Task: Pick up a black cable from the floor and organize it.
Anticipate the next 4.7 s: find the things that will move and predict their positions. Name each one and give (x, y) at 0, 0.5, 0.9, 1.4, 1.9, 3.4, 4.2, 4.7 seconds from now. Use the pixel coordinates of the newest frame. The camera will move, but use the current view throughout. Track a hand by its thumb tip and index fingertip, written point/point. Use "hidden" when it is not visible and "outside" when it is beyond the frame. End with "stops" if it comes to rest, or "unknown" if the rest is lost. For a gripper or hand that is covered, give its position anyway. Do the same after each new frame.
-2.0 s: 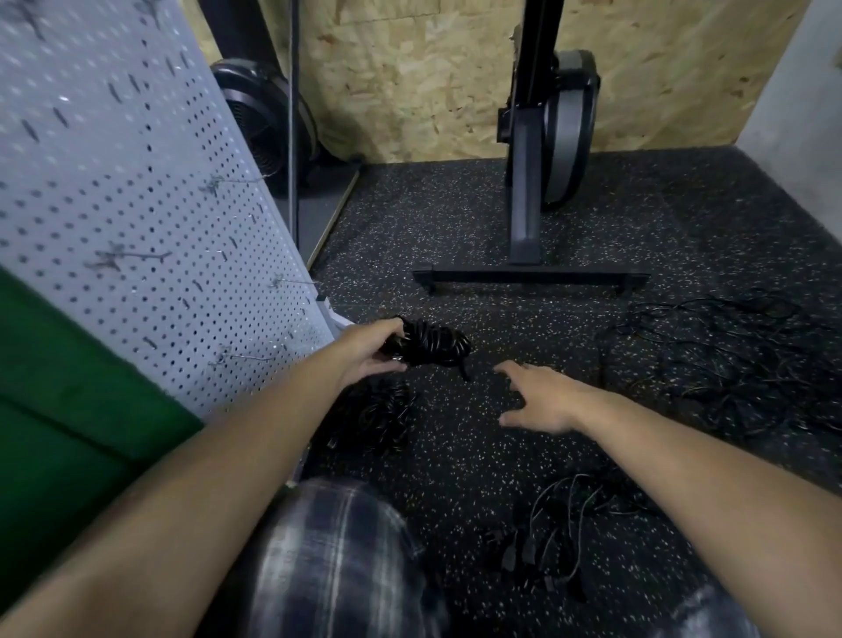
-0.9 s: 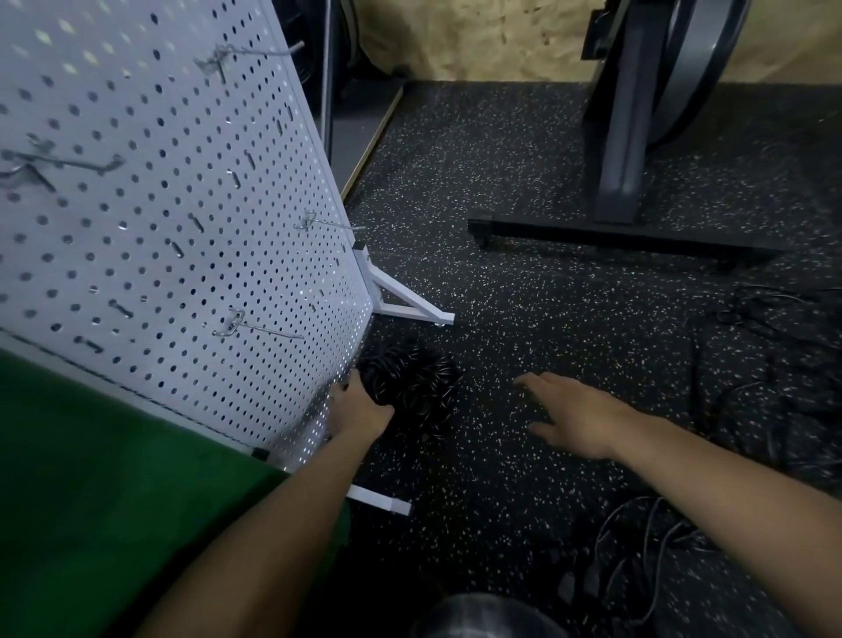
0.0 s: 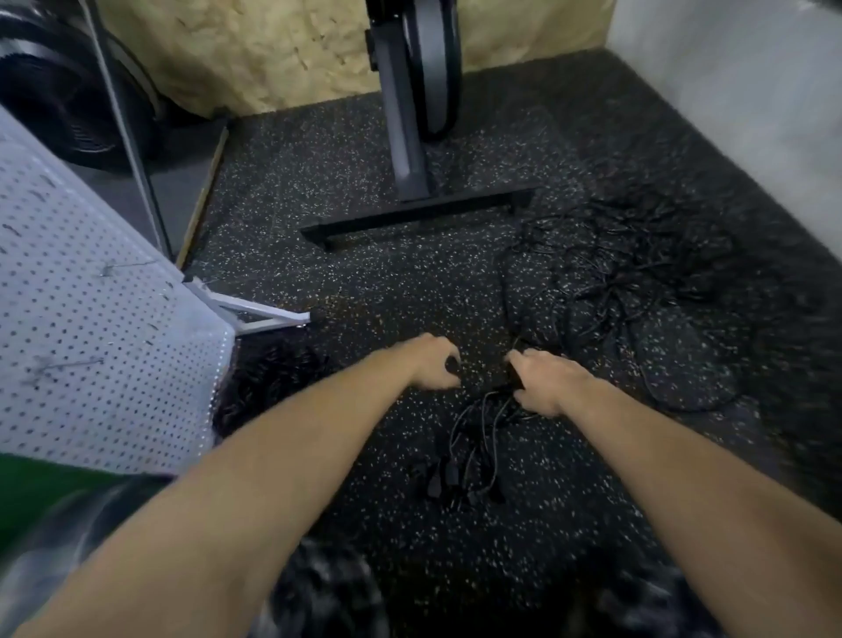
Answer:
long black power cable: hidden hidden (490, 438) (500, 376) (508, 219) (465, 202) (431, 164) (420, 136)
left hand: (459, 382)/(457, 365) (460, 455)/(445, 448) (457, 447)/(453, 442) (478, 394)/(494, 345) (483, 256)/(495, 228) (443, 186)/(451, 199) (360, 137)/(381, 131) (380, 199)/(416, 182)
right hand: (515, 388)/(508, 350) (509, 451)/(521, 443) (498, 476)/(505, 466) (506, 376)/(510, 385) (501, 224)/(513, 242) (479, 207)/(476, 180) (434, 216)/(433, 211) (428, 176)/(432, 228)

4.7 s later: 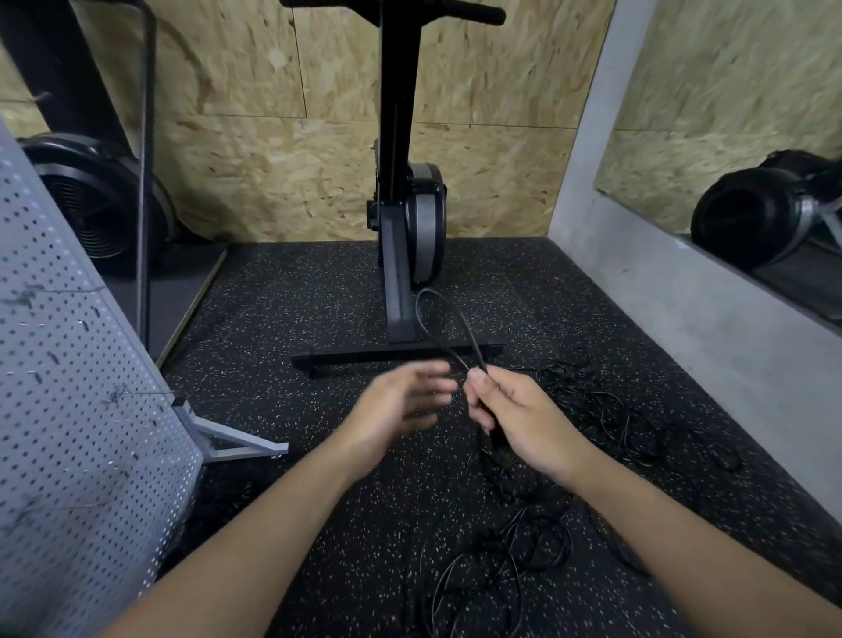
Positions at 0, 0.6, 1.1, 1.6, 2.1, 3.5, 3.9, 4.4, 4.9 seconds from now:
long black power cable: (467, 342) (536, 343) (487, 394) (484, 378) (485, 358) (581, 341) (484, 396) (466, 407) (496, 376)
left hand: (419, 374)/(449, 363) (464, 440)/(453, 448) (481, 379)/(456, 362) (432, 403)/(451, 397) (424, 356)/(443, 362) (454, 456)/(441, 463) (467, 370)/(456, 370) (447, 376)/(434, 380) (439, 370)/(450, 372)
right hand: (471, 371)/(472, 410) (537, 354)/(516, 365) (475, 426)/(486, 434) (495, 398)/(507, 427) (505, 376)/(501, 379) (570, 356)/(555, 353) (502, 387)/(479, 422) (483, 428)/(495, 459) (507, 389)/(493, 410)

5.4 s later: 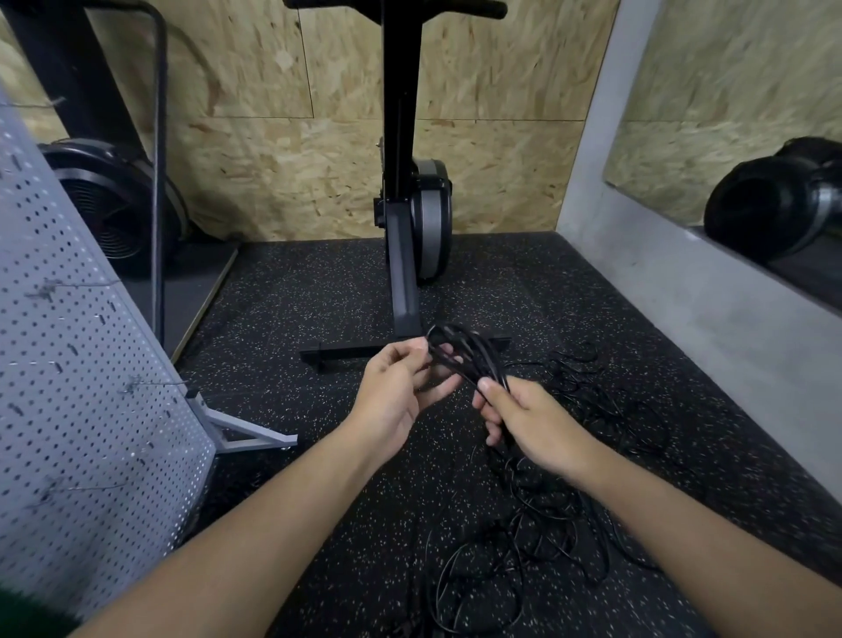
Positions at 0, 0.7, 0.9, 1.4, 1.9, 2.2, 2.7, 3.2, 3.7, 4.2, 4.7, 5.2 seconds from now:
long black power cable: (482, 368) (554, 336) (533, 357) (476, 392) (522, 345) (501, 349) (487, 362) (486, 378) (550, 327) (490, 412) (468, 422) (479, 424)
left hand: (425, 344)/(432, 343) (457, 414)/(443, 415) (469, 389)/(461, 391) (469, 370)/(445, 350) (439, 401)/(444, 416) (461, 366)/(471, 371) (457, 368)/(462, 388) (466, 388)/(479, 404) (489, 457)/(461, 492) (484, 391)/(468, 383) (467, 382)/(446, 376) (473, 469)/(482, 384)
right hand: (481, 381)/(473, 412) (552, 344)/(534, 361) (533, 361)/(536, 388) (473, 409)/(485, 430) (523, 356)/(517, 381) (505, 366)/(485, 378) (480, 392)/(473, 401) (480, 403)/(461, 403) (530, 343)/(513, 347) (492, 404)/(499, 440) (464, 450)/(470, 456) (494, 448)/(491, 458)

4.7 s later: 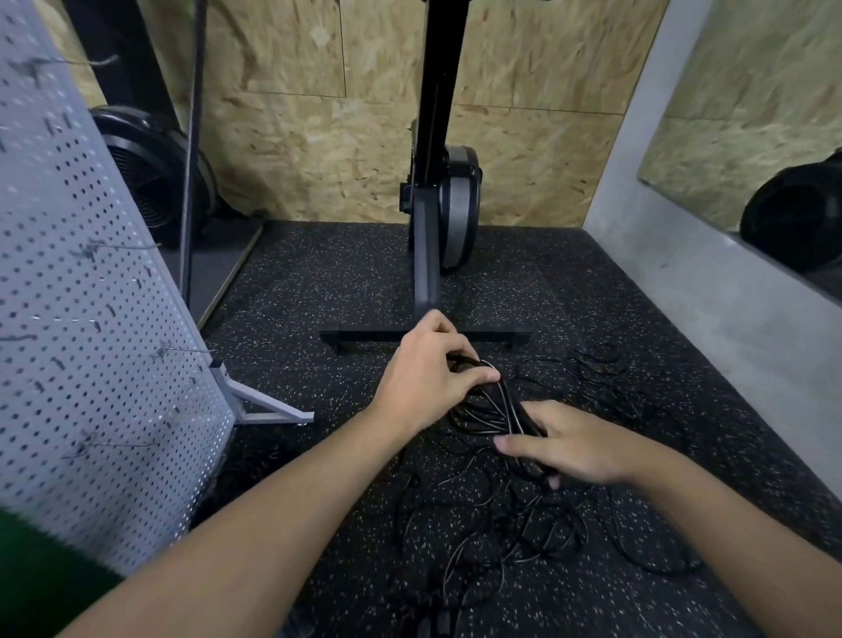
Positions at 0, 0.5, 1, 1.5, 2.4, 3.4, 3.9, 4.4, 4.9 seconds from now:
long black power cable: (497, 410) (508, 414) (515, 422) (510, 402) (519, 353) (516, 407) (514, 400) (535, 355) (565, 337)
left hand: (499, 370)/(477, 363) (499, 458)/(513, 374) (486, 434)/(494, 407) (492, 429)/(488, 382) (476, 389)/(484, 354) (517, 371)/(486, 369) (487, 366)/(471, 343) (455, 379)/(433, 404) (482, 391)/(467, 408)
right hand: (492, 438)/(498, 445) (523, 438)/(518, 448) (528, 453)/(508, 429) (521, 419)/(520, 424) (511, 372)/(511, 389) (497, 438)/(521, 420) (519, 415)/(505, 408) (544, 371)/(533, 370) (562, 344)/(564, 355)

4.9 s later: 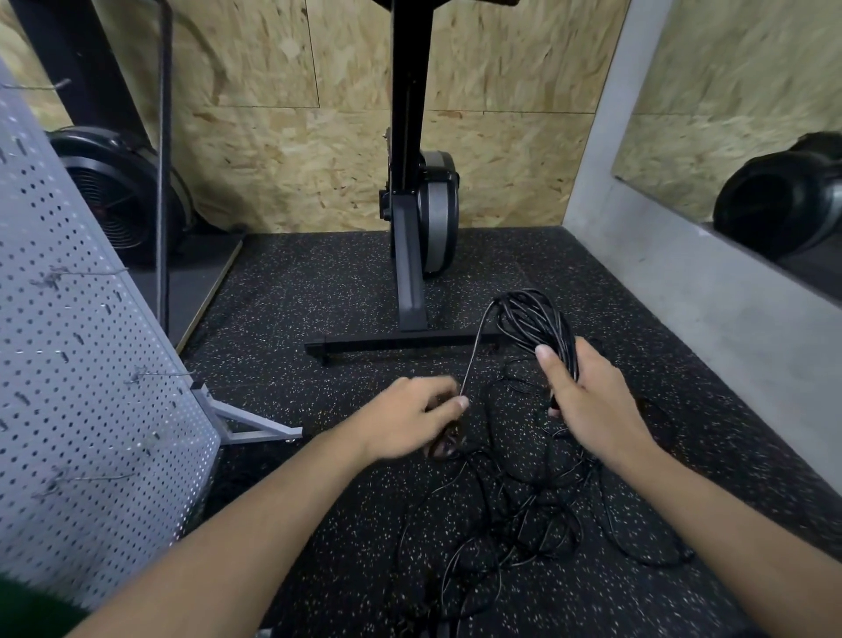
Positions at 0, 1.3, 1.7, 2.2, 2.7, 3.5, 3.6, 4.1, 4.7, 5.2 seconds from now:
long black power cable: (542, 339) (547, 355) (550, 356) (501, 395) (471, 421) (507, 365) (502, 364) (499, 378) (537, 378) (477, 420)
left hand: (464, 399)/(450, 417) (528, 427)/(514, 420) (504, 421)/(481, 399) (497, 382)/(467, 370) (482, 388)/(452, 385) (477, 378)/(473, 385) (484, 380)/(472, 386) (489, 365)/(463, 375) (476, 414)/(465, 414) (477, 384)/(458, 378)
right hand: (540, 347)/(543, 357) (530, 380)/(525, 374) (536, 386)/(533, 375) (497, 391)/(489, 401) (471, 434)/(468, 427) (499, 376)/(489, 386) (493, 374)/(481, 377) (489, 373)/(471, 379) (529, 398)/(531, 393) (477, 450)/(467, 428)

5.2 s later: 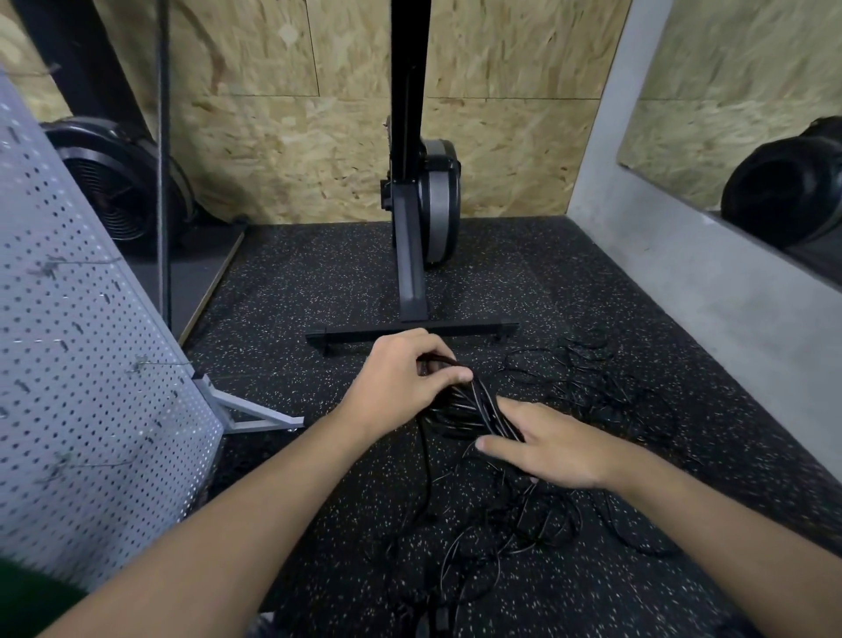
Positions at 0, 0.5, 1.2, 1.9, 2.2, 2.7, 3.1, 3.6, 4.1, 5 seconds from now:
long black power cable: (471, 408) (504, 355) (508, 339) (528, 354) (494, 406) (478, 408) (519, 335) (527, 338) (508, 350) (573, 334)
left hand: (471, 372)/(453, 366) (438, 365)/(450, 375) (443, 341)/(461, 358) (482, 411)/(459, 413) (481, 402)/(441, 376) (480, 390)/(450, 374) (441, 407)/(453, 423) (478, 375)/(503, 371) (475, 356)/(469, 367) (389, 407)/(395, 400)
right hand: (471, 437)/(461, 416) (502, 373)/(497, 369) (496, 356)/(490, 361) (520, 374)/(533, 357) (486, 389)/(478, 393) (476, 427)/(467, 427) (516, 359)/(504, 355) (510, 346)/(501, 358) (494, 355)/(480, 364) (560, 329)/(543, 333)

